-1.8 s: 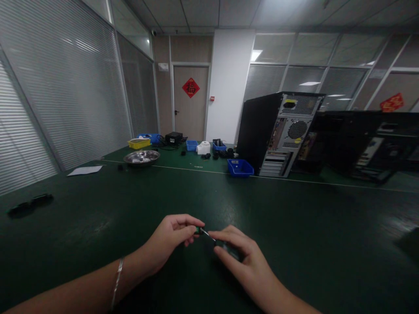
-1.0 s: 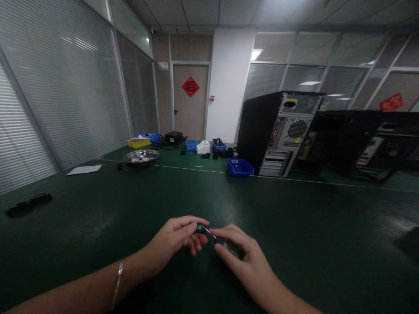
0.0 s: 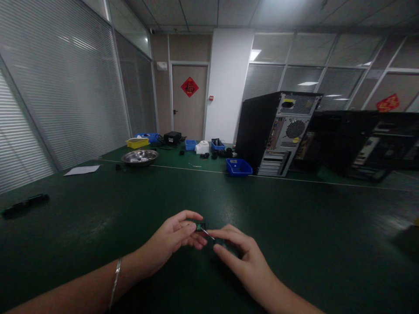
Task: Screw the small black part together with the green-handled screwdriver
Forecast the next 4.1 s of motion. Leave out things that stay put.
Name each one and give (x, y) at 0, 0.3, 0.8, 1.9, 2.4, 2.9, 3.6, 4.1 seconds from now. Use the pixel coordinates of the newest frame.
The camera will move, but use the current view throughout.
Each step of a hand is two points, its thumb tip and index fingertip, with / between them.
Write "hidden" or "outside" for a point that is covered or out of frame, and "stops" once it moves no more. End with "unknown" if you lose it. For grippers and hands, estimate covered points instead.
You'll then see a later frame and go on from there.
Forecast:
small black plastic casing: (200, 227) (191, 217) (198, 223) (200, 226) (200, 229) stops
left hand: (199, 224)/(203, 222) (196, 218)/(191, 214) (199, 226)/(202, 214) (198, 227)/(207, 221) (199, 228)/(206, 222) (196, 231)/(204, 225) (199, 230)/(207, 229) (200, 229)/(207, 228)

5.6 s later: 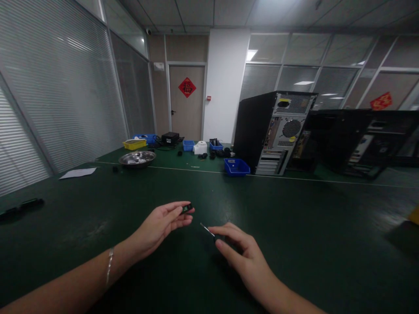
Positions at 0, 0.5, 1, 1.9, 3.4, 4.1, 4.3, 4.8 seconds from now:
small black plastic casing: (187, 208) (192, 228) (194, 230) (196, 232) (198, 238) (193, 224) (194, 225) (194, 229)
left hand: (185, 208)/(191, 203) (195, 224)/(199, 223) (197, 232)/(201, 225) (197, 231)/(202, 227) (201, 250)/(210, 244) (195, 226)/(199, 218) (195, 226)/(200, 216) (195, 229)/(198, 224)
right hand: (215, 240)/(206, 233) (213, 244)/(204, 235) (213, 246)/(203, 237) (212, 247)/(203, 237) (213, 246)/(207, 242) (212, 245)/(204, 237) (212, 244)/(204, 234) (212, 249)/(202, 237)

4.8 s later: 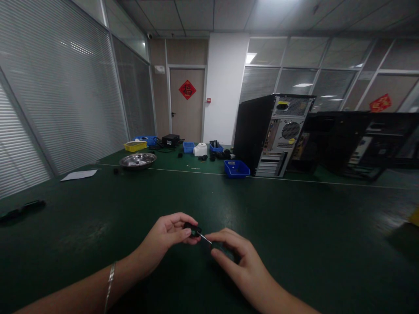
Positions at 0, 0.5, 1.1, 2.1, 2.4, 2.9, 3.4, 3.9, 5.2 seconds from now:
small black plastic casing: (194, 230) (195, 232) (196, 230) (192, 218) (197, 231) (197, 233) (198, 234) (197, 237) (190, 261)
left hand: (195, 231)/(198, 225) (196, 233)/(198, 228) (197, 228)/(200, 225) (194, 223)/(198, 218) (197, 228)/(206, 225) (199, 231)/(207, 233) (198, 230)/(207, 232) (197, 231)/(206, 239) (201, 274)/(202, 275)

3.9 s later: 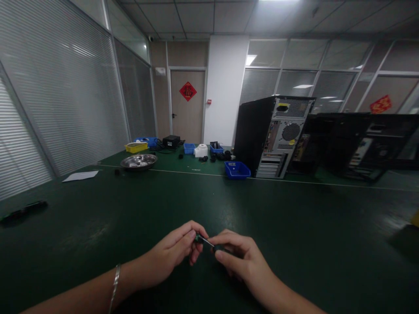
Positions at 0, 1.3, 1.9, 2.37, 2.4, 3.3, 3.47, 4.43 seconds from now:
green-handled screwdriver: (221, 249) (221, 243) (221, 247) (221, 296) (221, 298) (222, 272) (220, 280) (214, 276)
small black plastic casing: (198, 238) (192, 262) (194, 271) (193, 232) (192, 230) (201, 239) (205, 254) (208, 255)
small green circuit board: (197, 238) hidden (215, 307) (214, 287) (214, 286) (211, 257) (210, 259) hidden
left hand: (198, 232)/(208, 240) (203, 274)/(204, 275) outside/(209, 273) (197, 249)/(200, 225) (196, 246)/(199, 222) (206, 258)/(209, 231) (213, 275)/(217, 247) (210, 275)/(216, 248)
right hand: (214, 254)/(207, 246) (215, 244)/(208, 238) (214, 252)/(208, 244) (210, 312)/(215, 284) outside/(215, 285) (216, 277)/(210, 258) (220, 280)/(210, 261) (219, 269)/(212, 263)

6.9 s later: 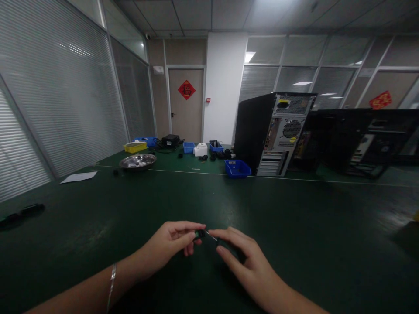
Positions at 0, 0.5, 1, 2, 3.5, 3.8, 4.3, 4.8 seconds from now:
green-handled screwdriver: (223, 243) (221, 246) (221, 247) (220, 249) (222, 247) (221, 249) (221, 252) (223, 247)
left hand: (199, 233)/(206, 227) (199, 239)/(205, 230) (198, 237)/(204, 232) (198, 235)/(202, 231) (200, 235)/(204, 234) (200, 237)/(203, 240) (201, 246)/(201, 246) (200, 234)/(204, 232)
right hand: (218, 249)/(208, 235) (217, 249)/(205, 237) (215, 249)/(205, 238) (214, 253)/(203, 240) (217, 249)/(206, 237) (215, 250)/(204, 240) (215, 255)/(204, 245) (216, 250)/(206, 240)

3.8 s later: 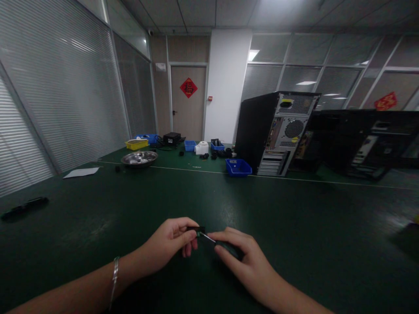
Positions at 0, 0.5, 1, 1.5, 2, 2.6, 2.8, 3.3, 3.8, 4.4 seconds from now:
small black plastic casing: (197, 230) (194, 235) (200, 229) (199, 233) (201, 231) (195, 220) (191, 217) (197, 231) stops
small green circuit board: (198, 234) (199, 233) (199, 232) (198, 235) (200, 232) (193, 220) (191, 217) (192, 224) (194, 233) (198, 233)
left hand: (201, 233)/(203, 236) (201, 241)/(202, 242) (200, 230)/(204, 228) (199, 230)/(204, 233) (200, 229)/(205, 230) (192, 215)/(195, 214) (191, 214)/(189, 211) (202, 241)/(204, 229) (200, 241)/(206, 229) (201, 237)/(208, 231)

